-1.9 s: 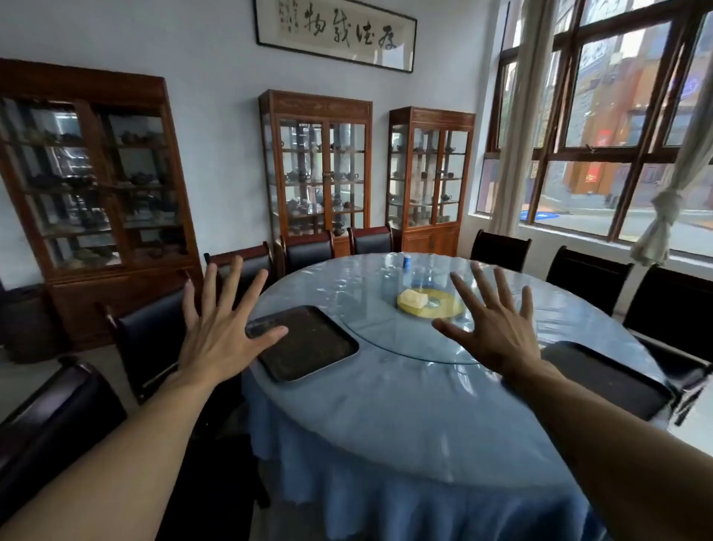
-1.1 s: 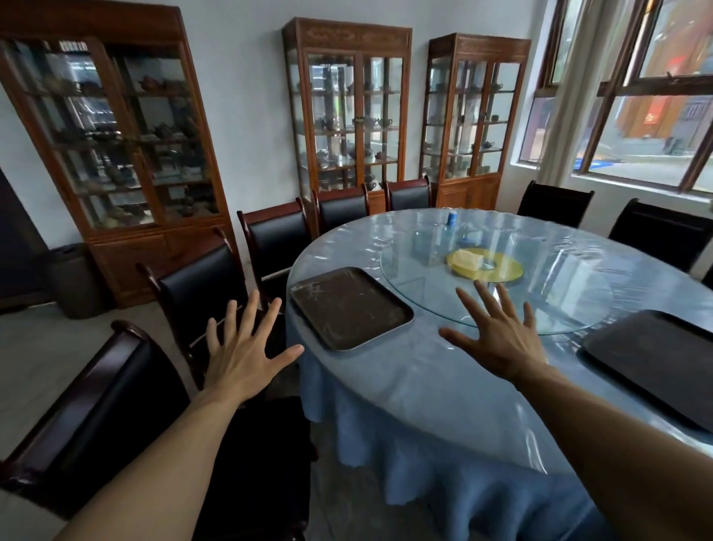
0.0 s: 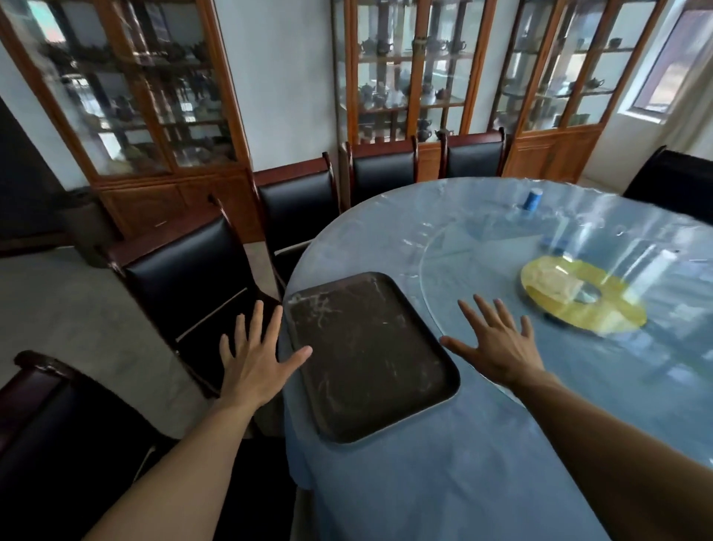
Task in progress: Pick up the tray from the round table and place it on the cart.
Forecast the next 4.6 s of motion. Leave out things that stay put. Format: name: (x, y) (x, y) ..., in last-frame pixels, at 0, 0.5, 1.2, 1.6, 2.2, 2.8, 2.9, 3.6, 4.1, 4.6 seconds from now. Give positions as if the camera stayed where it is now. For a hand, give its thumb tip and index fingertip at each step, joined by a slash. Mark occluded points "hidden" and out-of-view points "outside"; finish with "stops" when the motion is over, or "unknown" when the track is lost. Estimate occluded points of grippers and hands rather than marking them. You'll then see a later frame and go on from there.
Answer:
scratched dark brown tray: (369, 352) (369, 352) (368, 356) (369, 348) (408, 337) (554, 431) (604, 478) outside hidden hidden
left hand: (306, 343)/(274, 304) (310, 322)/(285, 318) (305, 313)/(291, 334) (300, 299)/(292, 325) (351, 252)/(349, 293) (506, 284)/(482, 332) (547, 302)/(519, 351) outside unknown
right hand: (440, 334)/(458, 294) (406, 311)/(422, 295) (395, 300)/(413, 308) (411, 277)/(419, 301) (500, 274)/(485, 309) outside outside unknown

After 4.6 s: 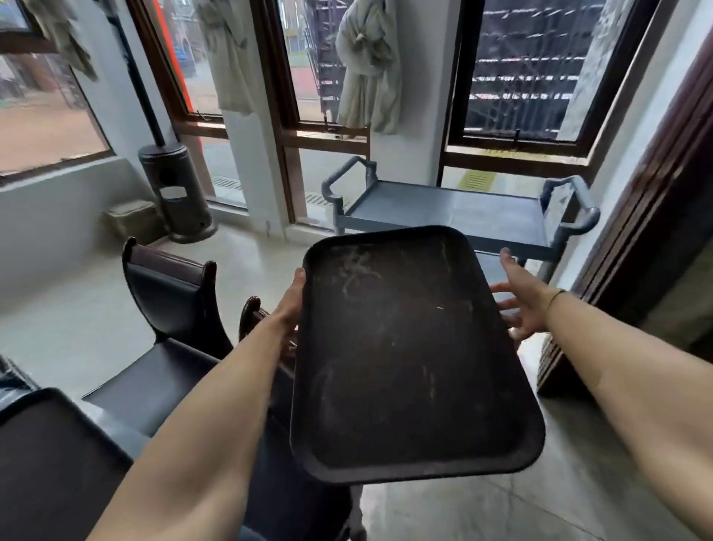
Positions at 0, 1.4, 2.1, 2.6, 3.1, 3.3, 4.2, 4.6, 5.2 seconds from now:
scratched dark brown tray: (408, 348) (463, 224) (410, 189) (407, 184) (400, 189) (396, 194) (393, 210) stops
left hand: (303, 267)/(331, 299) (403, 177)/(415, 199) (371, 153)/(380, 166) (376, 151)/(382, 163) (373, 160)/(376, 173) (370, 164)/(370, 179) (367, 184)/(365, 195) stops
right hand: (502, 247)/(481, 293) (514, 171)/(503, 205) (454, 156)/(451, 181) (446, 154)/(442, 176) (437, 160)/(434, 179) (434, 165)/(428, 183) (431, 184)/(423, 197) (431, 187)/(423, 201) (429, 191)/(437, 206)

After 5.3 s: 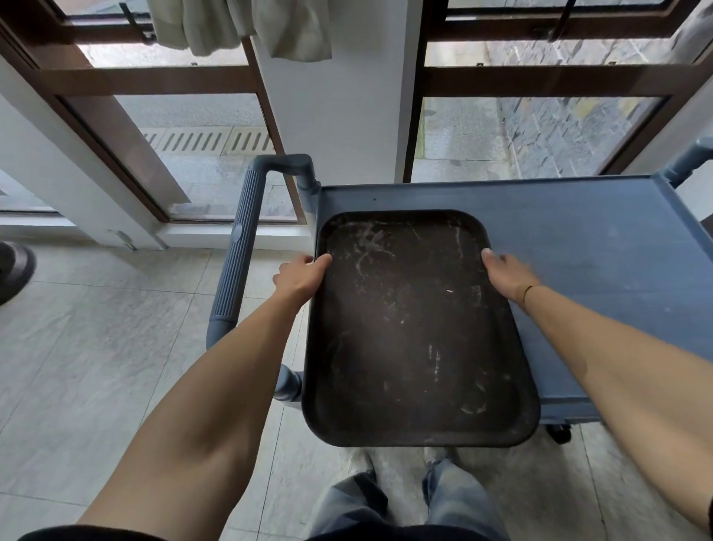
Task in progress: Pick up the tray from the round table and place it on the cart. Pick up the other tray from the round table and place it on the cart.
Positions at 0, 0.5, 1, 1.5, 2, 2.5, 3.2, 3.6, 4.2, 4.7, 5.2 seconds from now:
left hand: (324, 253)/(312, 260) (363, 235)/(343, 209) (358, 261)/(319, 221) (247, 498)/(167, 457) unknown
right hand: (485, 247)/(499, 260) (499, 235)/(522, 213) (499, 223)/(510, 181) (394, 325)/(377, 261) outside unknown

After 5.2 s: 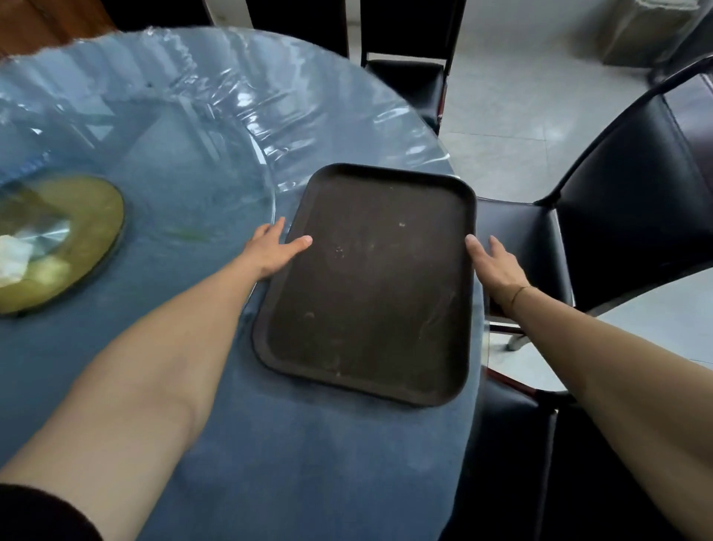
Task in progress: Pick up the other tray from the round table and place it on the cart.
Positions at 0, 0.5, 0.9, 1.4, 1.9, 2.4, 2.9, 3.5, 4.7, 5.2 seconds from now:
dark brown tray: (373, 279) (372, 282) (373, 282) (395, 274) (527, 312) outside hidden hidden hidden hidden
left hand: (310, 237)/(279, 218) (326, 224)/(293, 215) (321, 215)/(292, 222) (304, 153)/(319, 227) (456, 97)/(428, 226) outside unknown
right hand: (468, 235)/(491, 236) (468, 232)/(482, 245) (461, 221)/(457, 250) (506, 180)/(480, 235) outside unknown

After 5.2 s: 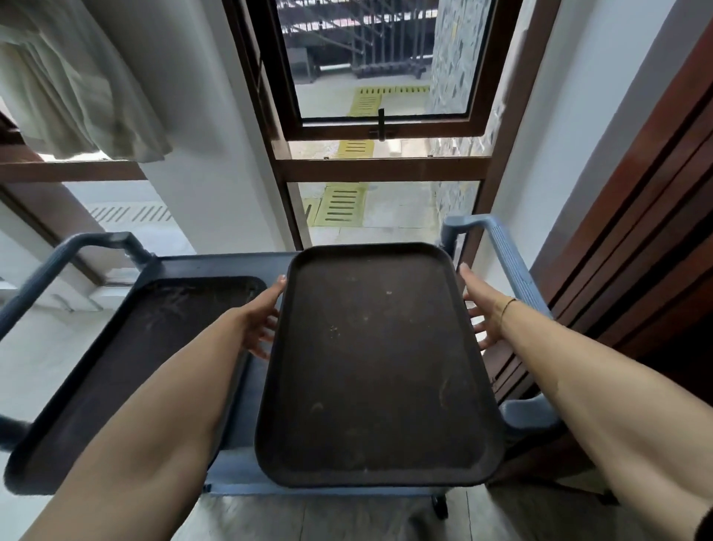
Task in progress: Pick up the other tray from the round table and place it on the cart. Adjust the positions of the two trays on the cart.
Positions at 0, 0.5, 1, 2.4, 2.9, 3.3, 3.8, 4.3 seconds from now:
left hand: (287, 276)/(289, 322) (292, 289)/(298, 330) (294, 299)/(293, 340) (282, 298)/(282, 324) (255, 296)/(253, 287) (209, 326)/(206, 296) (111, 403)/(118, 366) (15, 453)/(28, 413)
right hand: (457, 260)/(443, 309) (450, 276)/(436, 312) (444, 289)/(429, 326) (423, 302)/(431, 317) (366, 299)/(388, 286) (331, 325)/(358, 299) (251, 400)/(289, 361) (140, 431)/(184, 386)

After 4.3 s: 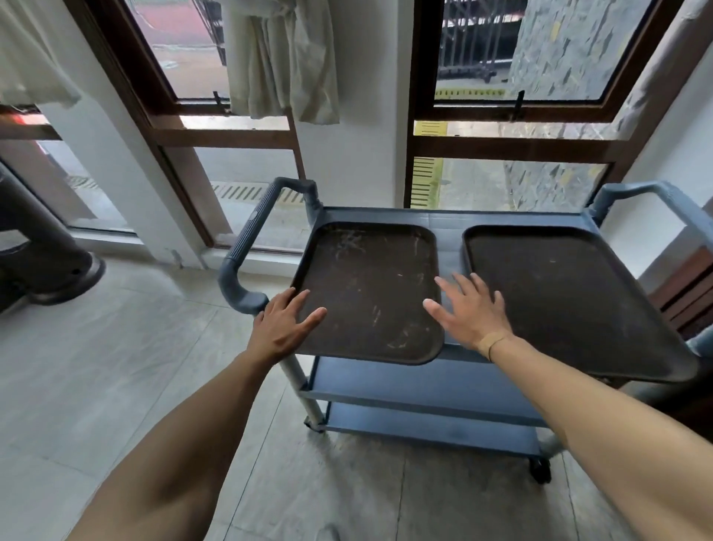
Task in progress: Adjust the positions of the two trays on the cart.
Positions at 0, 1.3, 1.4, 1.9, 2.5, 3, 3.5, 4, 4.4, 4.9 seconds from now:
scratched dark brown tray: (368, 290) (364, 286) (364, 286) (365, 272) stops
left hand: (321, 308)/(306, 289) (327, 352)/(326, 322) (327, 350)/(326, 320) (331, 329)/(330, 305) (334, 329)/(330, 303) (332, 336)/(331, 303) (327, 337)/(338, 309) (325, 338)/(340, 314) (324, 338)/(339, 313) (317, 348)/(324, 319)
right hand: (426, 299)/(437, 278) (347, 353)/(374, 327) (347, 352)/(374, 325) (353, 332)/(371, 311) (349, 323)/(366, 304) (349, 347)/(364, 306) (350, 341)/(358, 306) (352, 341)/(350, 312) (359, 340)/(357, 311) (354, 346)/(363, 322)

